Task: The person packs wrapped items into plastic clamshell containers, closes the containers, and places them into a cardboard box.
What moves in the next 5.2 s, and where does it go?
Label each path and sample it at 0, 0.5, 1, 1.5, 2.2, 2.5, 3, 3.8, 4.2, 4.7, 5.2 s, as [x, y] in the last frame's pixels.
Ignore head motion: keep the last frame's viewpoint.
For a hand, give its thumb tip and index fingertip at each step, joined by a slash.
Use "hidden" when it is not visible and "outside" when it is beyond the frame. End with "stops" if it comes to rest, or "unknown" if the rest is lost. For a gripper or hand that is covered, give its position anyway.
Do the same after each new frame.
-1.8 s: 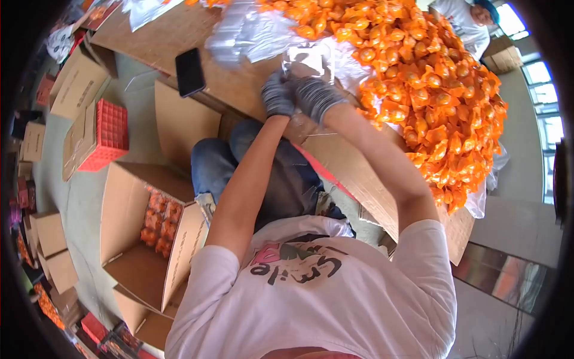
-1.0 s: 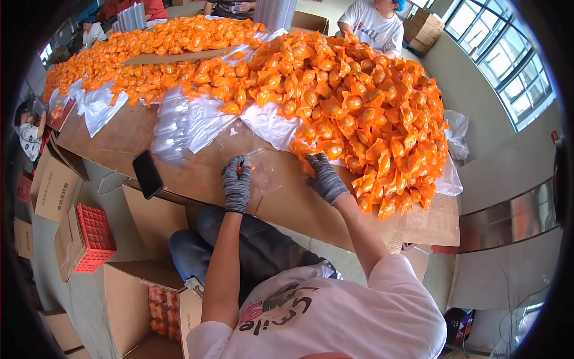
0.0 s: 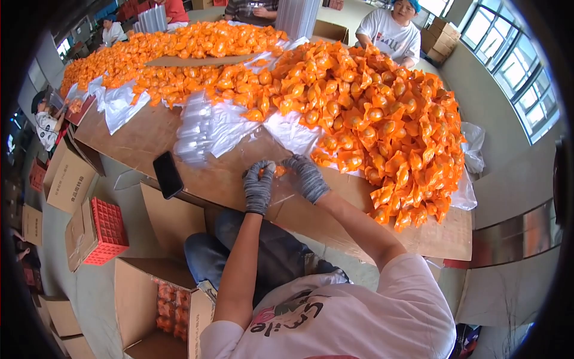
clear plastic clamshell container: [276, 178] [271, 170] stops
orange wrapped snack: [262, 172] [257, 162] [257, 163] [257, 163] [255, 162] [255, 162] [254, 163] [254, 162] [254, 160] [255, 160] [258, 167]
orange wrapped snack: [279, 170] [277, 160] [276, 159] [277, 160] [274, 157] [273, 157] [273, 158] [273, 155] stops
orange wrapped snack: hidden [310, 159] [297, 156] [303, 172] [267, 180] [271, 180] [269, 181] [267, 181] [270, 180] stops
orange wrapped snack: hidden hidden hidden hidden hidden hidden [310, 158] [276, 167] [278, 165] [282, 167] [282, 165]
left hand: [272, 165]/[270, 163] [267, 155]/[261, 155] [267, 154]/[259, 156] [266, 155]/[260, 157] [263, 156]/[259, 156] [263, 153]/[259, 155] [262, 154]/[259, 156] [261, 153]/[256, 156] [263, 151]/[258, 159] [261, 151]/[257, 153] [272, 168]/[261, 159]
right hand: [289, 175]/[282, 163] [320, 163]/[318, 153] [296, 150]/[300, 136] [299, 176]/[303, 161] [271, 185]/[270, 172] [316, 158]/[313, 147] [302, 156]/[306, 148] [277, 178]/[285, 160] [284, 165]/[282, 154] [278, 180]/[284, 158] [282, 178]/[290, 159]

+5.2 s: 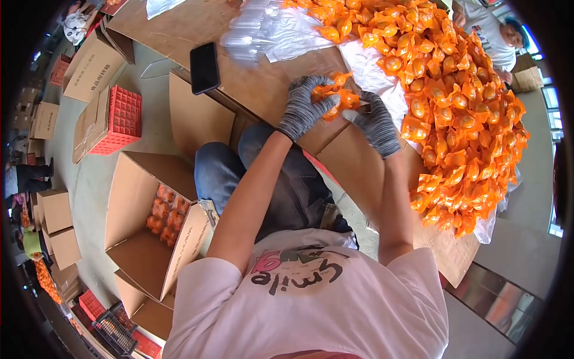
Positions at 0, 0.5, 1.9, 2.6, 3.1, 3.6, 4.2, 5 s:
orange wrapped snack: [348, 100] [334, 98] hidden hidden hidden hidden hidden hidden
left hand: [335, 98]/[326, 82] [312, 68]/[288, 64] [349, 114]/[351, 74] [338, 113]/[346, 76] [336, 113]/[351, 79] unknown
right hand: [343, 114]/[357, 97] [321, 105]/[339, 73] [367, 111]/[366, 99] [361, 92]/[361, 87] [365, 92]/[361, 87] [363, 93]/[359, 86] [358, 97]/[354, 90] [365, 107]/[368, 94]

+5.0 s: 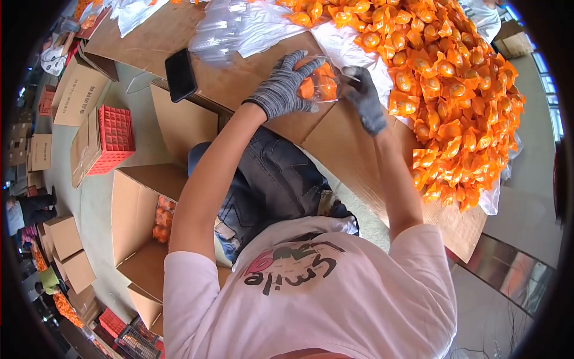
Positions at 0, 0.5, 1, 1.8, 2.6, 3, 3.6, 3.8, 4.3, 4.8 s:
clear plastic clamshell container: [317, 81] [318, 81] [309, 78] [172, 169] [163, 200] [155, 203] [155, 203] [155, 203] hidden hidden
clear plastic clamshell container: hidden hidden hidden hidden hidden hidden hidden [228, 25] [305, 11] [302, 90]
left hand: [316, 105]/[319, 57] [310, 105]/[315, 57] [286, 78]/[275, 73] [151, 199]/[153, 170] [162, 200]/[156, 208] [132, 205]/[131, 202] [222, 38]/[221, 21] [224, 35]/[219, 18] [230, 25]/[213, 7] [294, 64]/[294, 71]
right hand: [346, 88]/[347, 74] [319, 95]/[327, 76] [323, 95]/[329, 77] [246, 137]/[238, 123] [302, 100]/[295, 88] [302, 104]/[298, 97] [225, 57]/[226, 45] [228, 54]/[225, 47] [314, 53]/[310, 46] [391, 88]/[414, 79]

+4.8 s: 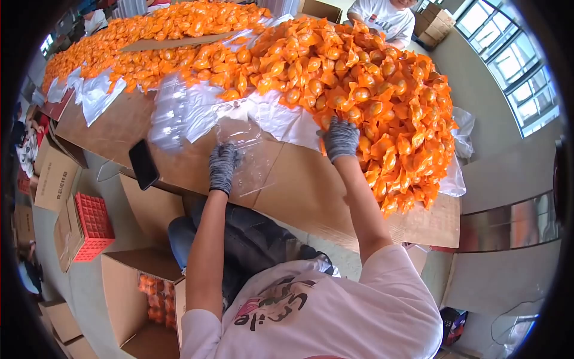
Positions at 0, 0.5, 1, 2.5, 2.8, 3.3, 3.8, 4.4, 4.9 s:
orange wrapped snack: [330, 121] [302, 126] [240, 151] stops
orange wrapped snack: hidden hidden [316, 155] [312, 150] [256, 147] [255, 150] [254, 149] stops
orange wrapped snack: hidden hidden hidden hidden hidden hidden [327, 95] [255, 169] [254, 172]
left hand: [232, 139]/[234, 145] [229, 138]/[228, 149] [232, 140]/[230, 145] [247, 150]/[239, 143] [247, 150]/[240, 143] [247, 147]/[241, 146] stops
right hand: [318, 132]/[337, 116] [307, 118]/[302, 112] [236, 158]/[243, 144] [319, 155]/[317, 138] [261, 150]/[264, 140] [270, 152]/[268, 144] [325, 101]/[331, 85] [256, 175]/[257, 158] [266, 162]/[264, 152]

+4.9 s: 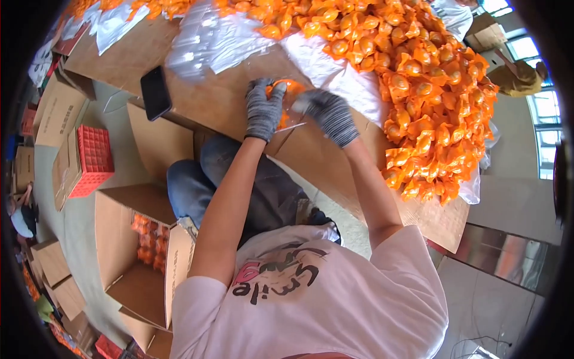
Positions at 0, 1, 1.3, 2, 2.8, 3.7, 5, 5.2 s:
orange wrapped snack: hidden [344, 51] [347, 70] [301, 103] [297, 105] hidden hidden hidden
left hand: [283, 84]/[273, 84] [278, 85]/[269, 84] [276, 85]/[270, 83] [282, 83]/[273, 83] [270, 72]/[237, 70] [271, 93]/[276, 69] [291, 121]/[288, 82] [279, 111]/[281, 84]
right hand: [301, 109]/[301, 98] [354, 59]/[356, 48] [340, 77]/[353, 61] [296, 113]/[301, 98] [288, 110]/[303, 89] [287, 112]/[304, 90] [289, 113]/[302, 92] [292, 115]/[304, 92]

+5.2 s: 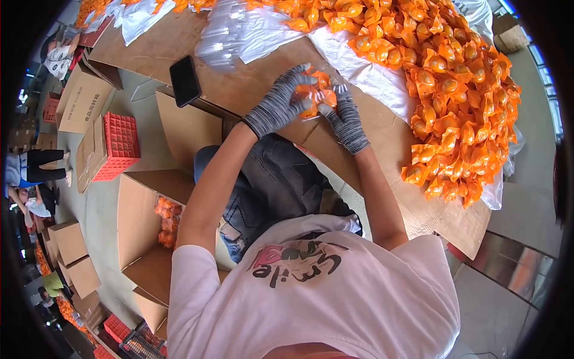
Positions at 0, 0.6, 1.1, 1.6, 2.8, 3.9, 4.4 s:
clear plastic clamshell container: [317, 93] [323, 91] [321, 94] [336, 98] [339, 94] [314, 108] [324, 110]
left hand: [307, 101]/[309, 75] [318, 113]/[334, 78] [318, 118]/[330, 81] [326, 83]/[323, 73] [338, 111]/[329, 70] [300, 97]/[293, 94] [306, 116]/[300, 111]
right hand: [319, 106]/[331, 83] [316, 105]/[331, 95] [337, 110]/[337, 98] [335, 112]/[344, 94] [353, 83]/[352, 79] [241, 104]/[244, 103] [280, 92]/[281, 92]

